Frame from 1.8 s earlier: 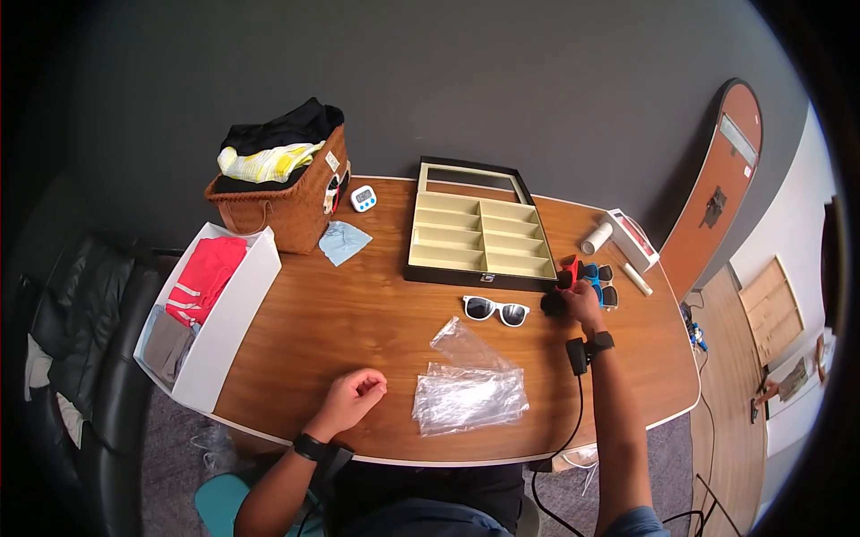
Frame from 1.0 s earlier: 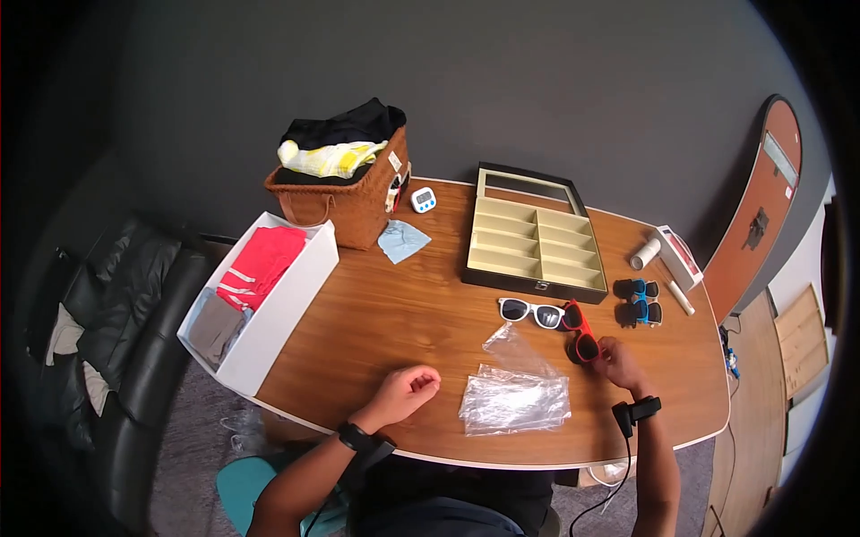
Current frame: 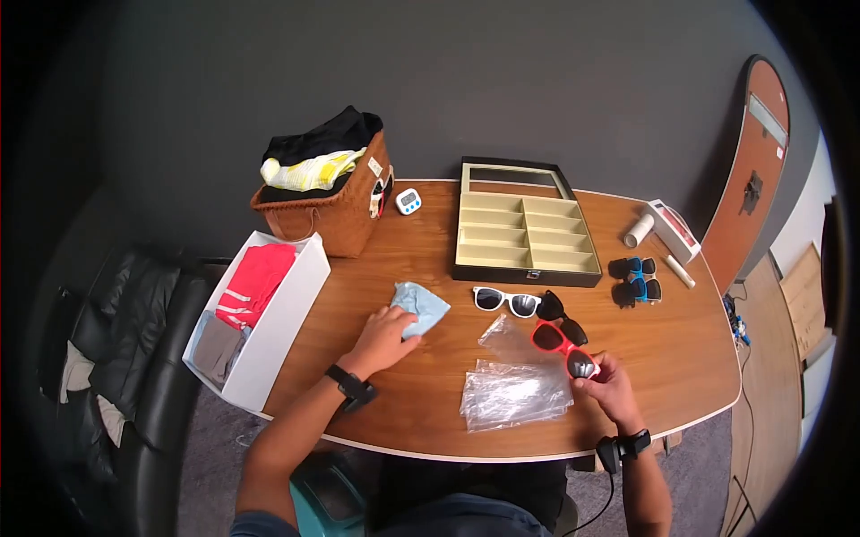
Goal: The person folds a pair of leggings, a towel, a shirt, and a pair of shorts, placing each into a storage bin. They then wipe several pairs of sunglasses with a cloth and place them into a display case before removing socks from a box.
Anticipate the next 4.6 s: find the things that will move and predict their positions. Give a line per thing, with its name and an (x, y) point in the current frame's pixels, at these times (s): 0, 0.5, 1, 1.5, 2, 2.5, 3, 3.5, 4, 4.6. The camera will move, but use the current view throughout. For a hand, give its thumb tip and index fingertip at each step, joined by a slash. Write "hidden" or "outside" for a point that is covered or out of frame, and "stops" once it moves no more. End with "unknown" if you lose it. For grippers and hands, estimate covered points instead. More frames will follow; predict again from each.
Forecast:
red sunglasses: (564, 350) (509, 359) (480, 333) (504, 374) (513, 380) (494, 385) (503, 369) (519, 368) (504, 384) (599, 371)
light blue cleaning cloth: (421, 307) (464, 339) (495, 350) (474, 361) (480, 363) (512, 368) (510, 404) (449, 339) (431, 341) (431, 341)
left hand: (415, 335)/(412, 316) (453, 346)/(450, 342) (508, 376)/(504, 371) (474, 339)/(474, 337) (474, 338)/(474, 338) (504, 373)/(503, 363) (509, 405)/(516, 396) (453, 336)/(451, 322) (505, 381)/(497, 337) (493, 415)/(504, 402)
right hand: (576, 382)/(588, 372) (538, 375)/(535, 375) (522, 370)/(513, 366) (534, 381)/(523, 376) (509, 387)/(516, 372) (493, 409)/(488, 409) (526, 371)/(490, 396) (537, 371)/(504, 385) (523, 385)/(491, 403) (616, 382)/(603, 372)

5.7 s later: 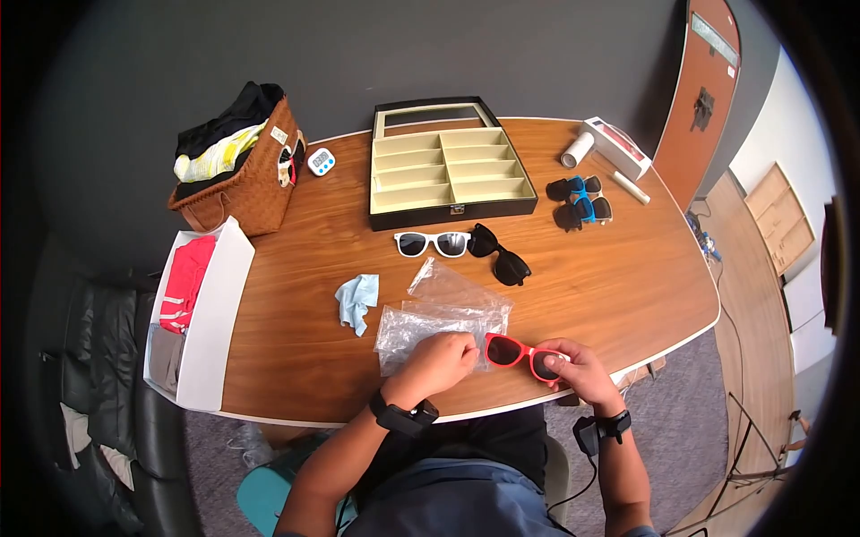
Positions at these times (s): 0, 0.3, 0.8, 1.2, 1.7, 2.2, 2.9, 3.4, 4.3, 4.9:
red sunglasses: (525, 357) (519, 361) (516, 358) (496, 366) (463, 341) (435, 234) (412, 192) (420, 196) (399, 205) (400, 204)
clear plastic sleeve: (419, 349) (412, 352) (408, 353) (413, 352) (451, 333) (434, 236) (413, 192) (421, 196) (403, 204) (413, 200)
left hand: (476, 351)/(467, 354) (472, 349)/(467, 351) (469, 349)/(463, 350) (480, 359)/(474, 357) (449, 345)/(443, 343) (365, 312)/(360, 303) (351, 312)/(349, 309) (351, 312)/(348, 310) (350, 312)/(348, 310) (348, 306)/(339, 292)
right hand: (547, 357)/(538, 352) (540, 360)/(530, 354) (537, 356)/(527, 357) (494, 360)/(496, 345) (474, 337)/(459, 311) (454, 220)/(458, 217) (429, 154)/(439, 174) (438, 175)/(442, 173) (422, 199)/(426, 196) (428, 250)/(426, 237)

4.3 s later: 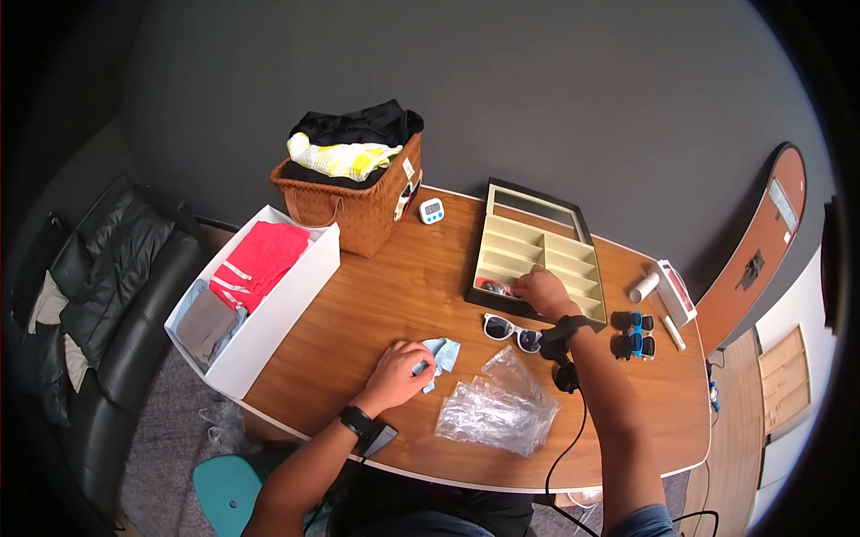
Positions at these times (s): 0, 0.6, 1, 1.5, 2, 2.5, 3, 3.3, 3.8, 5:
white sunglasses: (513, 333) (507, 331) (506, 379) (506, 361) (507, 407) (525, 407) (512, 407) (506, 406) (509, 418) (507, 436)
light blue cleaning cloth: (439, 358) (436, 358) (456, 349) (500, 401) (479, 368) (501, 384) (504, 412) (505, 423) (432, 353) (432, 353)
left hand: (431, 369)/(430, 367) (432, 364)/(430, 348) (460, 354)/(456, 347) (507, 420)/(509, 414) (485, 376)/(497, 363) (506, 398)/(508, 389) (505, 422)/(512, 413) (497, 444)/(500, 438) (501, 436)/(501, 389) (508, 422)/(514, 392)
right hand: (520, 291)/(523, 289) (515, 341)/(517, 328) (504, 389)/(500, 380) (528, 365)/(510, 369) (505, 418)/(509, 405) (525, 404)/(512, 415) (532, 389)/(505, 399) (522, 392)/(499, 404) (527, 401)/(495, 412) (532, 441)/(494, 442)

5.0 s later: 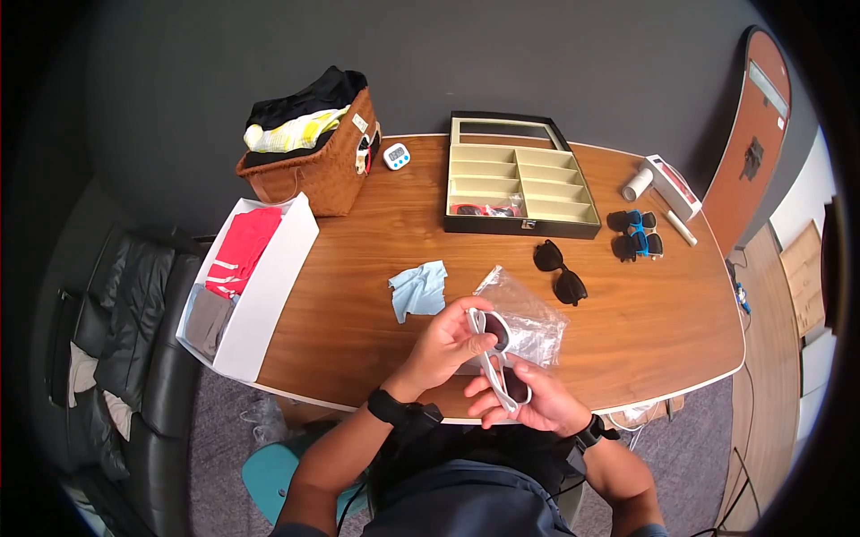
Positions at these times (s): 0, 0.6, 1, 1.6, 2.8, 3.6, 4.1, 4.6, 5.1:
white sunglasses: (497, 357) (585, 350) (582, 358) (571, 370) (555, 371) (473, 310) (517, 230) (555, 207) (542, 209)
clear plastic sleeve: hidden (484, 348) (479, 349) (479, 348) (490, 347) (476, 310) (517, 232) (555, 207) (542, 208)
left hand: (489, 340)/(492, 307) (548, 354)/(528, 355) (533, 358)/(519, 357) (525, 361)/(515, 365) (533, 365)/(527, 365) (522, 349)/(520, 341) (463, 342)/(467, 320) (417, 350)/(418, 346) (418, 349)/(418, 347)
right hand: (523, 359)/(485, 366) (575, 387)/(581, 354) (572, 392)/(579, 362) (574, 401)/(574, 366) (542, 391)/(553, 350) (521, 337)/(525, 326) (566, 259)/(573, 262) (586, 203)/(584, 203) (570, 210)/(559, 202)

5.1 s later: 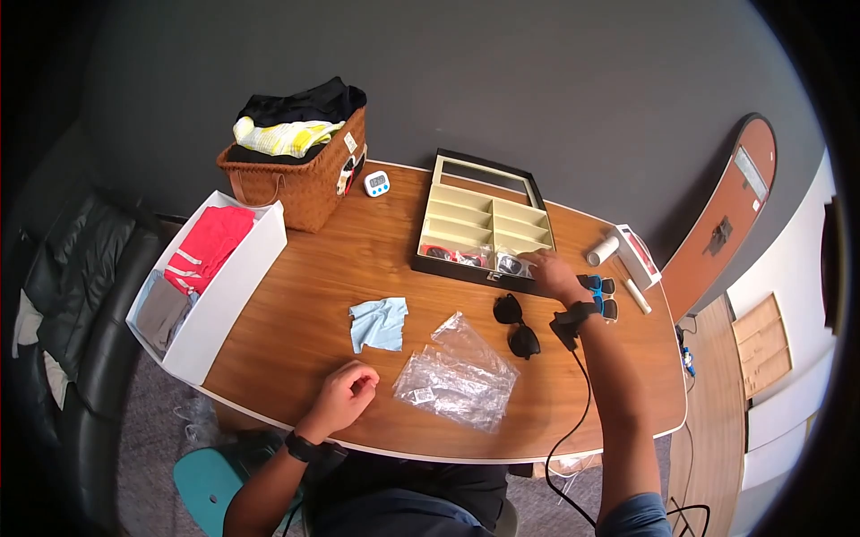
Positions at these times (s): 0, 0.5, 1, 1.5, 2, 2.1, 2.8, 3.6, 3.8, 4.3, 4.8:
black sunglasses: (516, 326) (516, 326) (516, 326) (518, 321) (452, 317) (455, 319) (503, 352) (480, 366) (473, 364) (487, 380) (488, 402)
light blue cleaning cloth: (378, 324) (378, 324) (378, 324) (396, 319) (453, 337) (454, 345) (450, 353) (470, 399) (467, 412) (390, 333) (390, 333)
left hand: (374, 382)/(375, 381) (374, 384)/(375, 382) (373, 369)/(373, 365) (393, 332)/(391, 326) (474, 382)/(473, 375) (476, 393)/(475, 385) (433, 351)/(444, 342) (464, 399)/(469, 392) (458, 413)/(461, 408) (448, 416)/(445, 395) (464, 394)/(475, 358)
right hand: (537, 269)/(527, 259) (528, 270)/(527, 269) (518, 300)/(531, 288) (517, 324)/(520, 327) (487, 330)/(468, 346) (487, 328)/(470, 341) (492, 352)/(481, 361) (480, 363)/(452, 381) (477, 363)/(457, 377) (493, 373)/(467, 392) (500, 398)/(461, 414)

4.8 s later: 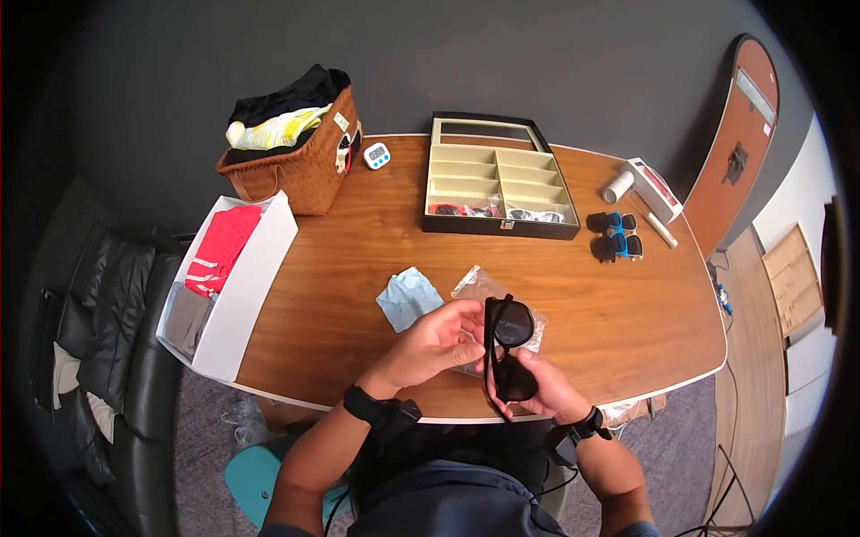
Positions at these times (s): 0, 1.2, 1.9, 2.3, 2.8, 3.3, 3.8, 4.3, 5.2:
black sunglasses: (509, 352) (575, 355) (564, 370) (559, 369) (549, 377) (537, 379) (491, 337) (437, 302) (464, 182)
clear plastic sleeve: hidden (463, 352) (460, 352) (459, 351) (454, 352) (463, 351) (499, 342) (448, 302) (466, 182)
left hand: (480, 345)/(489, 306) (528, 371)/(515, 365) (511, 360)/(501, 363) (511, 359)/(502, 361) (512, 364)/(503, 366) (515, 369)/(508, 370) (485, 327)/(479, 334) (490, 335)/(500, 323) (405, 304)/(405, 298)
right hand: (521, 346)/(484, 368) (565, 395)/(575, 356) (587, 374)/(576, 367) (587, 368)/(574, 367) (573, 377)/(564, 368) (545, 372)/(537, 363) (547, 355)/(533, 323) (492, 326)/(502, 317) (491, 172)/(489, 168)

